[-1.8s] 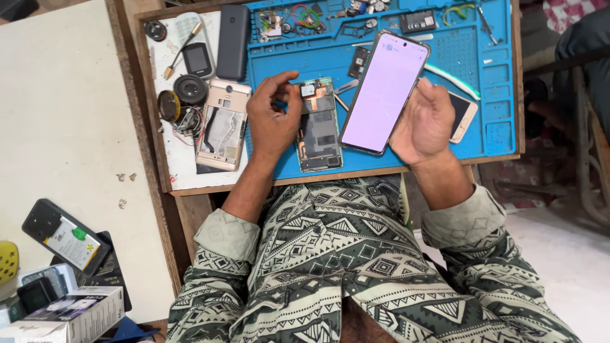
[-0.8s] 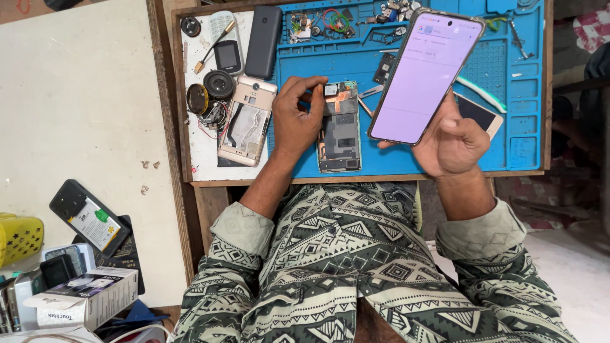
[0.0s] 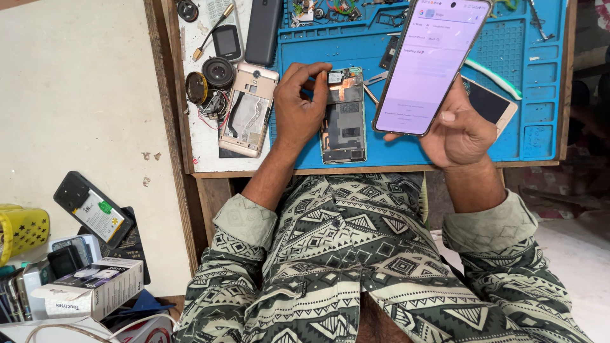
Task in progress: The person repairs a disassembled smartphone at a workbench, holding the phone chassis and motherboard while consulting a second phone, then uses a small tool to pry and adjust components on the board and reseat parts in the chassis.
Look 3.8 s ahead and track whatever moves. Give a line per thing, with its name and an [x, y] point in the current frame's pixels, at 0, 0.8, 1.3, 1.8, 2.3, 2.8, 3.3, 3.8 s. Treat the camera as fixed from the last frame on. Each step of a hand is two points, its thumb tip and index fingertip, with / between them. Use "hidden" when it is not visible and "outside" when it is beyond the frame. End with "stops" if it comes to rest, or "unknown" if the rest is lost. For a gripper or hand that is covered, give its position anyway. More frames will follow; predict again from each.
smartphone in clear case: [432, 63] [489, 80] [539, 99] [547, 138] [535, 122] [549, 128] [537, 127] [531, 136]
left hand: [324, 74]/[330, 67] [374, 89]/[381, 83] [413, 104]/[420, 96] [422, 138]/[428, 129] [407, 127]/[412, 118] [415, 134]/[421, 125] [405, 132]/[411, 124] [401, 139]/[406, 131]
right hand: [443, 119]/[424, 46] [481, 130]/[480, 70] [531, 152]/[526, 85] [536, 191]/[534, 124] [525, 176]/[524, 108] [536, 186]/[538, 116] [524, 184]/[528, 114] [519, 194]/[522, 121]

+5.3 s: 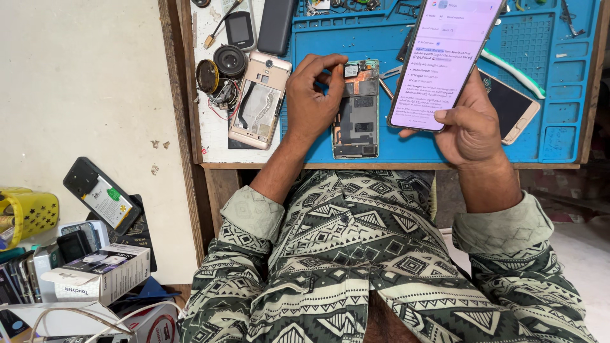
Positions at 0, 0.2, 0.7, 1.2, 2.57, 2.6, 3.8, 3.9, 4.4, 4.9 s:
smartphone in clear case: [446, 54] [449, 58] [461, 56] [465, 50] [463, 55] [462, 55] [459, 57] [462, 60] [486, 63] [488, 73]
left hand: [340, 70]/[345, 62] [342, 74]/[347, 66] [348, 70]/[353, 61] [350, 66]/[356, 58] [350, 69]/[357, 60] [350, 69]/[357, 61] [349, 72]/[354, 63] [352, 74]/[358, 65] [373, 76]/[379, 68] [381, 78]/[387, 69]
right hand: [439, 115]/[439, 42] [443, 118]/[442, 47] [524, 65]/[446, 54] [550, 69]/[452, 39] [465, 96]/[453, 44] [464, 97]/[453, 46] [454, 110]/[448, 47] [456, 113]/[452, 48] [479, 115]/[474, 53] [484, 121]/[480, 56]

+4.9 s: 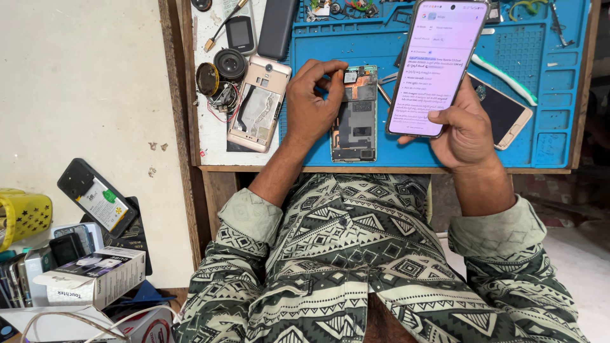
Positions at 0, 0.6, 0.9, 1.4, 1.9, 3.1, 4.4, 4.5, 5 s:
smartphone in clear case: [438, 68] [442, 79] [460, 86] outside outside [169, 196] [157, 215] stops
small SIM tray with white label: [350, 77] [350, 77] [350, 77] [350, 77] [350, 77] [350, 77] hidden hidden [499, 83]
left hand: [342, 74]/[347, 66] [349, 83]/[354, 74] [371, 88]/[375, 80] [385, 94]/[389, 85] [400, 133]/[404, 125] [452, 94]/[458, 84] [433, 93]/[434, 68] [429, 91]/[427, 66] [450, 102]/[438, 60]
right hand: [436, 114]/[431, 52] [440, 123]/[436, 65] [459, 124]/[452, 72] outside outside [172, 221]/[171, 167] [456, 103]/[453, 97] [455, 102]/[453, 98] [510, 84]/[509, 86]

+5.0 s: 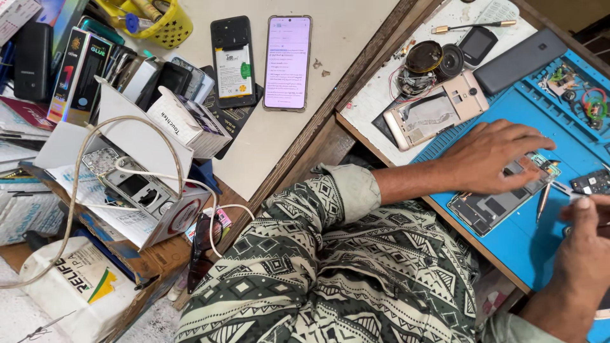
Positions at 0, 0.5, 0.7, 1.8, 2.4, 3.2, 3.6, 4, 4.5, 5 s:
gray phone chassis with copper patch: [502, 193] [502, 193] [501, 195] [554, 210] [571, 208] [565, 208] [575, 209] [575, 210] [571, 211] [560, 207]
small SIM tray with white label: [577, 197] [561, 198] [562, 202] [594, 220] [607, 219] [600, 219] [609, 217] [607, 218] [601, 218] [589, 217]
left hand: [532, 181]/[553, 144] [449, 220]/[553, 164] [444, 225]/[553, 173] [560, 225]/[591, 168] [583, 224]/[581, 165] [601, 227]/[595, 209] [604, 228]/[599, 218] [603, 229]/[597, 220] [597, 229]/[587, 221] [590, 228]/[584, 216]
right hand: [580, 207]/[578, 209] [566, 208]/[572, 209] [570, 209]/[581, 210] [594, 234]/[579, 235] outside/[606, 233] [607, 227]/outside outside [608, 226]/outside [603, 228]/outside [588, 224]/[596, 224]

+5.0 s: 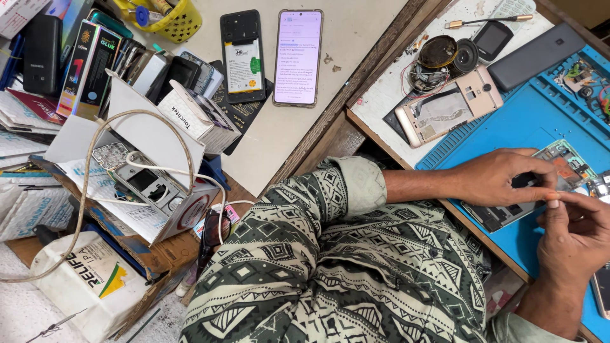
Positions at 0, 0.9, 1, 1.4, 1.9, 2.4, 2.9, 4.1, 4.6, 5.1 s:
gray phone chassis with copper patch: [527, 187] [512, 182] [510, 182] [506, 180] [498, 177] [484, 177] [481, 181] [493, 187] stops
small SIM tray with white label: [556, 196] [540, 190] [537, 190] [531, 189] [524, 188] [513, 190] [501, 192] [525, 199] stops
left hand: [549, 203]/[547, 193] [530, 195]/[526, 188] [529, 194]/[525, 187] [524, 193]/[519, 186] [514, 194]/[510, 184] [506, 192]/[502, 184] [494, 187]/[493, 180] [494, 196]/[531, 141] stops
right hand: [553, 202]/[560, 203] [540, 199]/[547, 200] [539, 198]/[545, 199] [532, 199]/[537, 200] [530, 198]/[533, 199] [519, 194]/[528, 194] [507, 197]/[515, 191] [535, 202]/[543, 200] stops

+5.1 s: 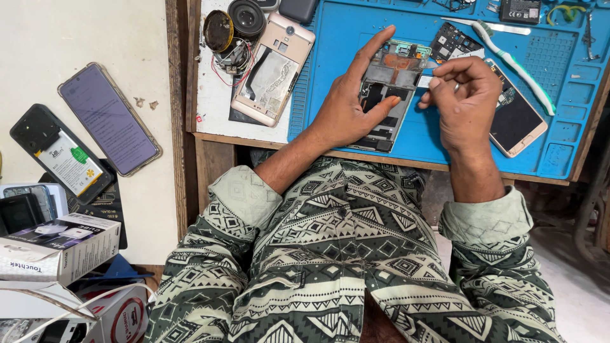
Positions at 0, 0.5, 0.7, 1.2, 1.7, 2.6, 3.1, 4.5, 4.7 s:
gray phone chassis with copper patch: [389, 95] [388, 97] [387, 99] [384, 102] [384, 110] [377, 115] [368, 114] stops
small SIM tray with white label: [425, 82] [421, 83] [412, 82] [408, 83] [406, 92] [394, 99] [391, 97] hidden hidden
phone motherboard with silver shields: [503, 87] [503, 87] [503, 87] [503, 87] [503, 87] [503, 87] [469, 107] [376, 89] [375, 88]
left hand: [396, 102]/[387, 31] [396, 104]/[388, 34] [395, 106]/[386, 35] [393, 107]/[383, 38] [391, 116]/[383, 46] [385, 124]/[376, 56] [374, 117]/[361, 47] [374, 119]/[365, 50] [372, 119]/[366, 50]
right hand: [435, 77]/[438, 71] [427, 80]/[433, 73] [421, 81]/[429, 75] [423, 81]/[430, 74] [419, 90]/[430, 81] [398, 97]/[417, 75] [461, 119]/[498, 83] [380, 103]/[386, 84] [382, 104]/[387, 85]

